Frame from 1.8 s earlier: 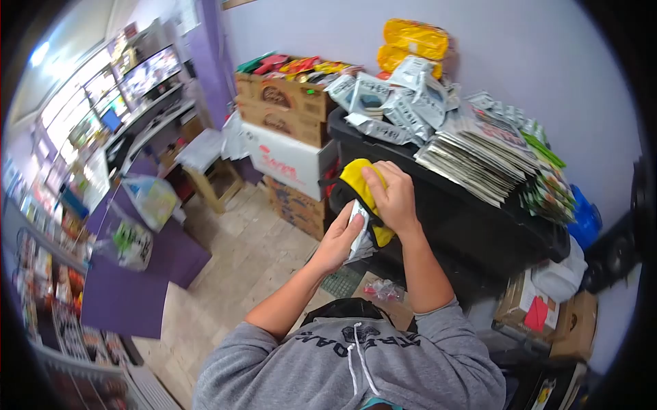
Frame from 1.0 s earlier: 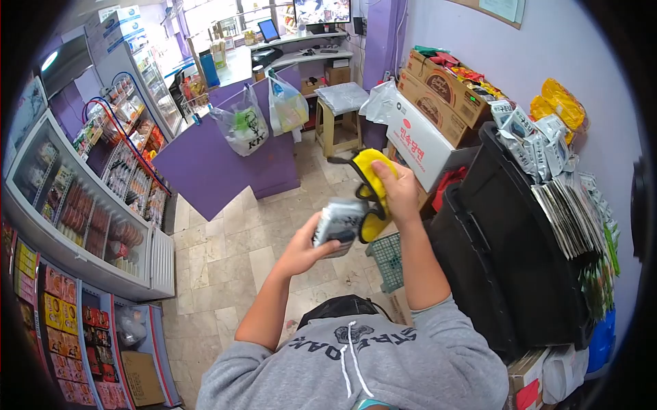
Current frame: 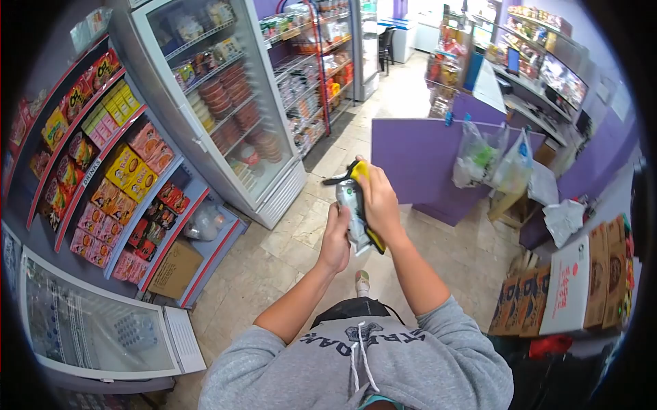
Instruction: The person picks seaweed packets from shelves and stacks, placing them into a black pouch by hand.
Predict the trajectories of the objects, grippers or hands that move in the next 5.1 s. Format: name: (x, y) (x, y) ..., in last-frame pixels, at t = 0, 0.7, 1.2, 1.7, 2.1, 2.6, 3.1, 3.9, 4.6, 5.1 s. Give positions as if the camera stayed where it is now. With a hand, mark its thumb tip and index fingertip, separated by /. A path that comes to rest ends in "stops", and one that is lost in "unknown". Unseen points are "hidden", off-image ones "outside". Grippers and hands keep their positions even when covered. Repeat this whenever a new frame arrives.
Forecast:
yellow and black cloth: (362, 195) (308, 100) (336, 79) (340, 60) (347, 53) (346, 50) (354, 55) (372, 69) (310, 145) (381, 236)
white seaweed packet: (352, 213) (297, 114) (300, 73) (304, 51) (304, 48) (311, 52) (312, 45) hidden hidden hidden
left hand: (346, 208)/(351, 197) (298, 119)/(294, 111) (299, 76)/(295, 72) (307, 55)/(301, 53) (305, 51)/(299, 50) (312, 56)/(307, 53) (314, 50)/(305, 45) (375, 66)/(380, 61) (372, 130)/(376, 136) (486, 267)/(492, 272)
right hand: (359, 180)/(361, 163) (305, 89)/(308, 92) (341, 67)/(340, 71) (342, 51)/(341, 54) (348, 47)/(348, 50) (349, 44)/(349, 47) unknown

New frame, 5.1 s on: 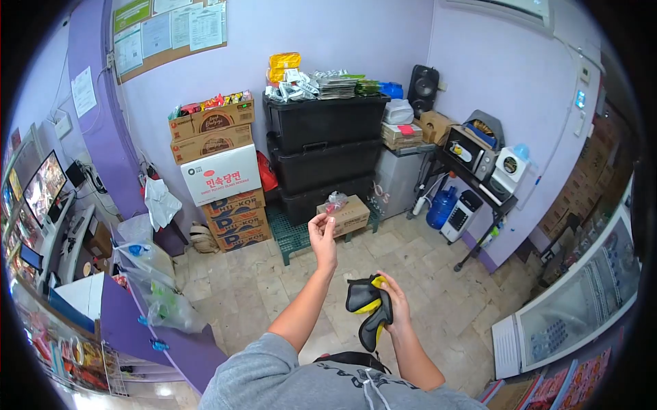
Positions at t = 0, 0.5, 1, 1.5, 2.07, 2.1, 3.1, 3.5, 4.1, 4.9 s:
yellow and black cloth: (370, 306) (372, 212) (363, 158) (349, 133) (317, 115) (315, 117) (291, 149) (287, 156) (281, 141) (298, 128)
white seaweed packet: hidden hidden (308, 90) (306, 87) (322, 128) (320, 130) (309, 148) (293, 160) (289, 137) (291, 122)
left hand: (331, 218)/(326, 214) (327, 139)/(310, 138) (309, 102)/(299, 97) (296, 89)/(297, 86) (303, 125)/(304, 122) (303, 129)/(304, 126) (301, 148)/(288, 151) (282, 167)/(271, 169) (281, 143)/(273, 147) (286, 128)/(277, 133)
right hand: (382, 284)/(379, 272) (380, 193)/(375, 188) (367, 144)/(362, 141) (352, 122)/(348, 120) (316, 116)/(308, 110) (314, 117)/(306, 112) (282, 141)/(281, 147) (278, 148)/(267, 149) (275, 137)/(273, 139) (285, 118)/(277, 126)

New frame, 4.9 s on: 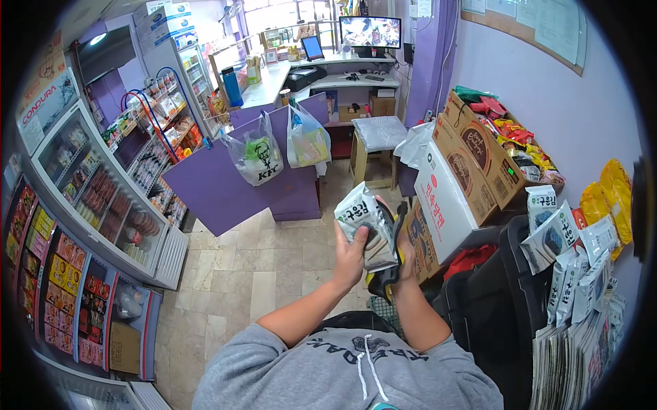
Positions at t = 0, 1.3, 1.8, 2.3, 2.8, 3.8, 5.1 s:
yellow and black cloth: (388, 261) (144, 241) (120, 232) (125, 181) (137, 152) (169, 123) (160, 150)
white seaweed packet: (366, 228) (117, 238) (100, 230) (105, 184) (126, 149) (149, 132) hidden
left hand: (362, 224)/(354, 208) (123, 249)/(119, 242) (106, 240)/(103, 237) (109, 191)/(105, 191) (130, 154)/(126, 154) (151, 138)/(148, 135) (160, 143)/(158, 137)
right hand: (402, 223)/(378, 208) (139, 233)/(138, 225) (116, 227)/(112, 220) (124, 174)/(122, 169) (138, 144)/(138, 142) (170, 117)/(170, 117) (164, 142)/(166, 140)

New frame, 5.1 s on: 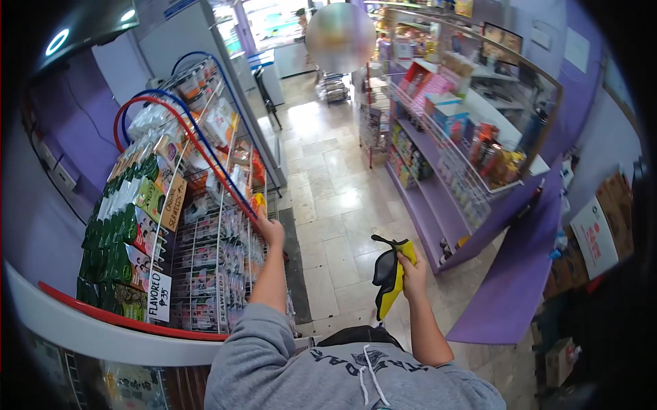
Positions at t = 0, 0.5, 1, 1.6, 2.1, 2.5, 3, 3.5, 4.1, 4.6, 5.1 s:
yellow and black cloth: (391, 275) (489, 366) (557, 404) hidden hidden hidden hidden hidden hidden hidden hidden
left hand: (272, 220)/(262, 205) (474, 311)/(480, 296) (576, 381)/(581, 376) unknown
right hand: (398, 253)/(398, 245) (502, 350)/(507, 339) (570, 392)/(577, 384) unknown

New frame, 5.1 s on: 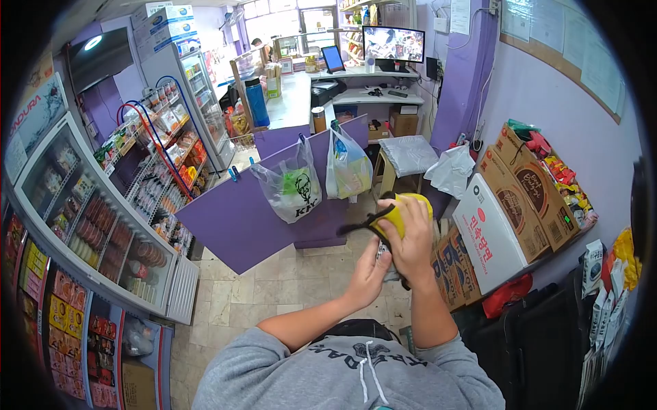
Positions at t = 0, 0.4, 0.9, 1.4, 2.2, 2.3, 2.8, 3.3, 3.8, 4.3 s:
yellow and black cloth: (400, 217) (443, 234) (446, 276) (468, 306) (528, 287) (537, 289) hidden (611, 314) (606, 324) (612, 323)
white seaweed packet: (383, 249) (424, 263) (434, 235) (457, 259) (505, 285) (508, 283) (584, 271) (611, 279) (604, 315) (594, 329)
left hand: (388, 254)/(384, 232) (428, 280)/(421, 239) (433, 252)/(433, 239) (462, 276)/(457, 262) (509, 300)/(504, 281) (509, 298)/(504, 279) (581, 278)/(582, 251) (601, 300)/(607, 269) (600, 323)/(613, 292) (594, 325)/(605, 296)
right hand: (377, 222)/(389, 204) (439, 209)/(437, 220) (440, 275)/(461, 236) (467, 293)/(479, 257) (527, 282)/(538, 252) (541, 285)/(551, 256) unknown

